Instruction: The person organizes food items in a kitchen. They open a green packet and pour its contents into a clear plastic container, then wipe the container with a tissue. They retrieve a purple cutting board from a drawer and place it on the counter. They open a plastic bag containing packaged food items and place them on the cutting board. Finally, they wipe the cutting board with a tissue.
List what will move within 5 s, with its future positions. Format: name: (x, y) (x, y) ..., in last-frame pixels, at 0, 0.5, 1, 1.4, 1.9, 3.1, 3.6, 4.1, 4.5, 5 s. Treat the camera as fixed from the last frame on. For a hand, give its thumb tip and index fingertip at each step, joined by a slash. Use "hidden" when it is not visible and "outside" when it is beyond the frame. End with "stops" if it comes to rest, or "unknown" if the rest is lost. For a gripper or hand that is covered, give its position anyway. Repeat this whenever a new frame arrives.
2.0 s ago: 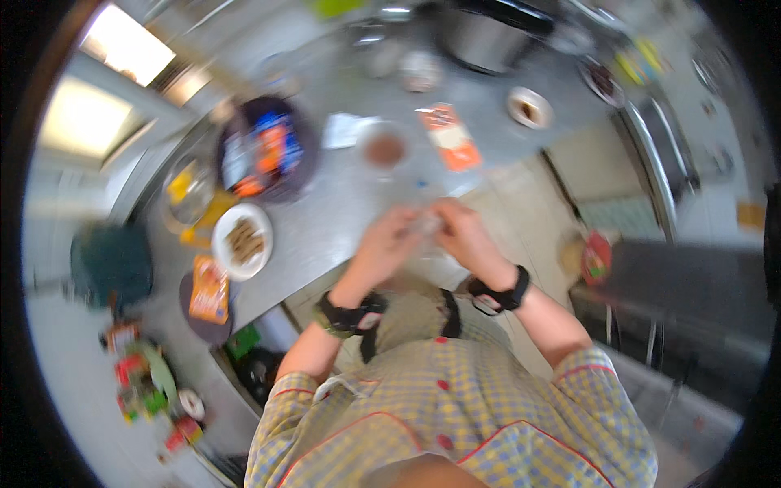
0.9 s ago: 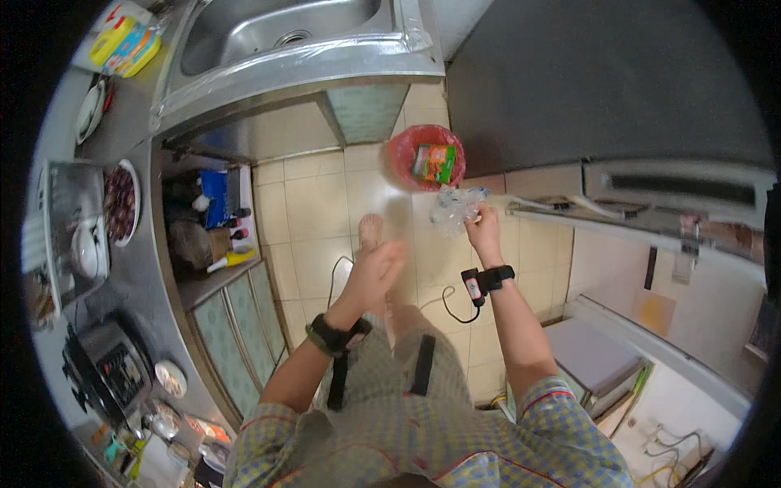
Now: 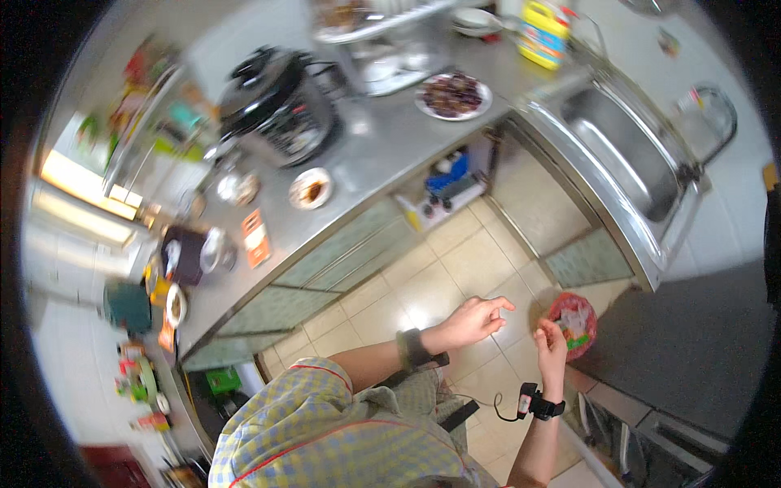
white rice vinegar pouch: (168, 256) (168, 256) (168, 256) (174, 246) (167, 248) (137, 280) (134, 283) (137, 285) stops
left hand: (495, 324)/(505, 311) (212, 341)/(209, 330) (164, 279)/(162, 275) (177, 253)/(178, 252) (161, 252)/(162, 251) (133, 296)/(133, 288) (132, 301)/(132, 293) (136, 301)/(138, 288) (145, 305)/(149, 289) (146, 308)/(144, 292)
right hand: (534, 333)/(538, 324) (262, 353)/(256, 338) (176, 320)/(173, 310) (171, 301)/(170, 291) (170, 286)/(170, 277) (141, 264)/(144, 259) (136, 267)/(138, 265) stops

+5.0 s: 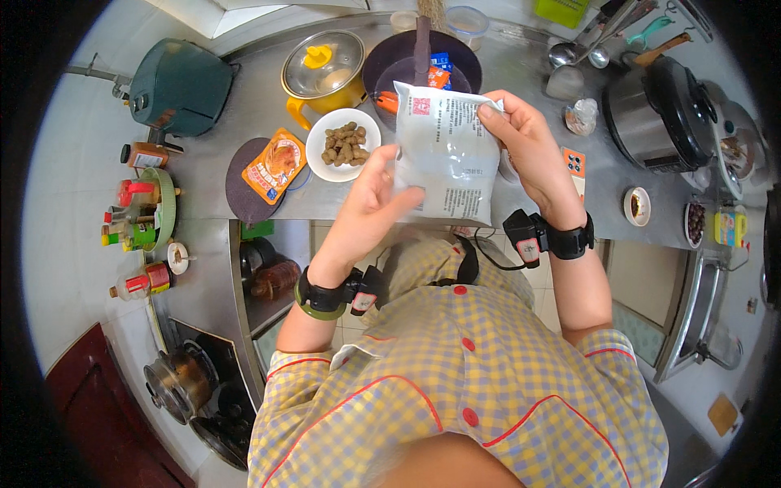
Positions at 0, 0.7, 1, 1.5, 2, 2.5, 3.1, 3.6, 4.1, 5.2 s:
white rice vinegar pouch: (444, 152) (439, 125) (447, 117) (441, 118) (432, 120) (428, 126) (432, 129) (434, 129) (435, 129) (427, 167)
left hand: (421, 195)/(415, 149) (400, 150)/(412, 145) (408, 147)/(380, 96) (396, 132)/(397, 108) (395, 149)/(386, 112) (379, 144)/(378, 117) (379, 141)/(382, 117) (376, 141)/(384, 118) (373, 140)/(379, 116) (388, 150)/(394, 136)
right hand: (480, 106)/(468, 109) (476, 113)/(452, 100) (485, 120)/(470, 85) (478, 117)/(463, 83) (467, 124)/(454, 88) (463, 121)/(449, 93) (467, 123)/(454, 98) (468, 125)/(454, 98) (467, 128)/(455, 91) (453, 155)/(442, 128)

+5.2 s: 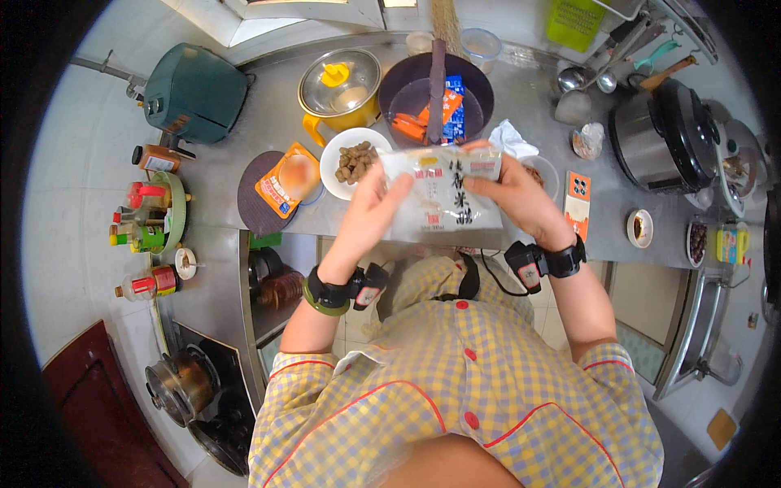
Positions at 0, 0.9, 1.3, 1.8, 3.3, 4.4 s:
white rice vinegar pouch: (442, 193) (392, 84) (400, 81) (411, 87) (406, 97) (406, 97)
white tissue: (511, 140) (511, 140) (511, 140) (511, 140) (515, 134) (466, 173)
left hand: (405, 174)/(411, 160) (376, 70)/(371, 63) (389, 75)/(383, 72) (399, 87)/(398, 87) (407, 128)/(405, 121) (374, 220)/(375, 208)
right hand: (467, 182)/(457, 155) (504, 192)/(497, 178) (521, 196)/(512, 182) (527, 188)/(520, 176) (498, 163)/(499, 149) (436, 195)/(457, 171)

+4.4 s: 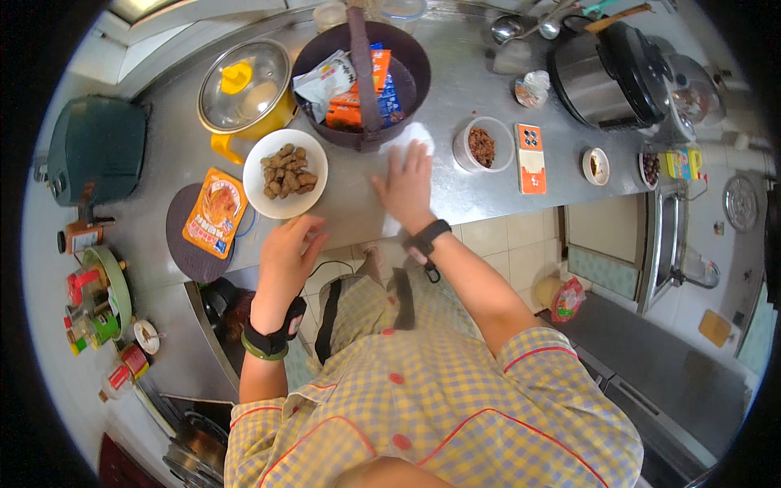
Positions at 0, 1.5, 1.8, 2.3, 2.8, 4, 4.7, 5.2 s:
orange marinade packet: (215, 212) (217, 213) (221, 230) (336, 146) (328, 138) (343, 133) (344, 137) (367, 128)
white tissue: (409, 152) (412, 188) stops
left hand: (323, 238)/(321, 225) (197, 228)/(199, 237) (176, 233)/(184, 224) (214, 158)/(206, 139) (319, 158)/(295, 111) (298, 151)/(304, 82) (304, 157)/(308, 91) (339, 129)/(341, 82)
right hand: (378, 182)/(395, 150) (424, 196)/(418, 178) (361, 192)/(347, 160) (379, 162)/(363, 142) (390, 200)/(378, 163) (442, 132)/(436, 126) (442, 142)/(435, 134) (436, 134)/(431, 127)

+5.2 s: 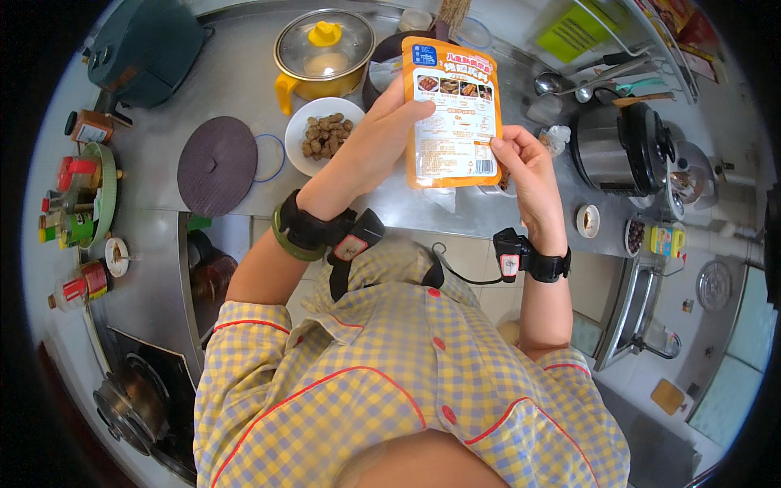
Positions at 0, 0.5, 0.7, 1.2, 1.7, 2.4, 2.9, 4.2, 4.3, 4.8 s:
orange marinade packet: (451, 113) (481, 104) (498, 103) (514, 97) (459, 93) (457, 92) (468, 93) stops
clear plastic container of brown spices: (506, 171) (506, 171) (506, 171) (506, 171) (506, 171) (506, 171) (506, 171) (479, 168) (468, 165) (455, 169)
left hand: (435, 104)/(440, 73) (460, 104)/(458, 70) (487, 109)/(485, 74) (455, 125)/(453, 114) (414, 112)/(413, 103) (410, 118)/(408, 107) (412, 111)/(416, 98) (451, 187)/(454, 176) (440, 189)/(443, 177) (434, 195)/(436, 179)
right hand: (492, 141)/(488, 136) (526, 138)/(536, 117) (503, 149)/(520, 115) (525, 105)/(516, 97) (472, 94)/(485, 70) (471, 94)/(478, 70) (465, 162)/(465, 149) (504, 187)/(500, 180) (500, 161)/(499, 157) (497, 152)/(499, 151)

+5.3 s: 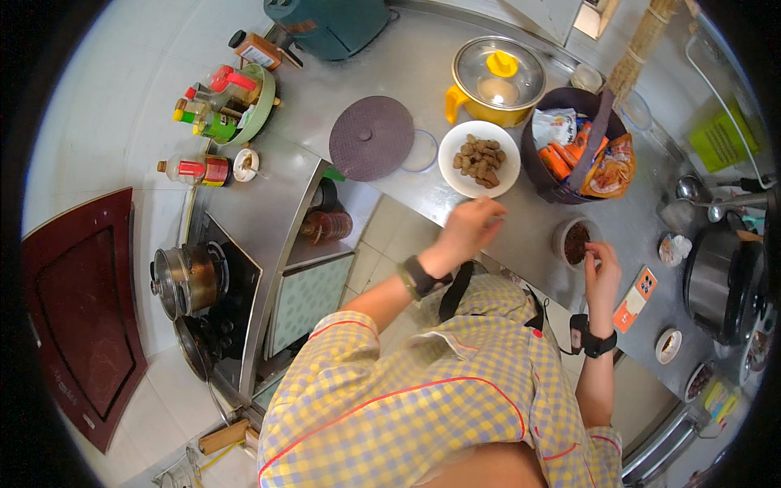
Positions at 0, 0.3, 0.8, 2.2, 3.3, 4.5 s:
round purple woven lid: (371, 138) (371, 138) (352, 123) (374, 126) stops
clear lid with blue rim: (416, 150) (416, 150) (416, 150) (568, 237) stops
left hand: (498, 223)/(501, 212) (401, 178)/(395, 169) (381, 156)/(378, 140) (563, 226)/(562, 213) stops
right hand: (591, 253)/(590, 246) (585, 261)/(584, 253) (573, 269)/(571, 262) (598, 247)/(600, 245) (598, 244)/(600, 240) (596, 243)/(600, 237)

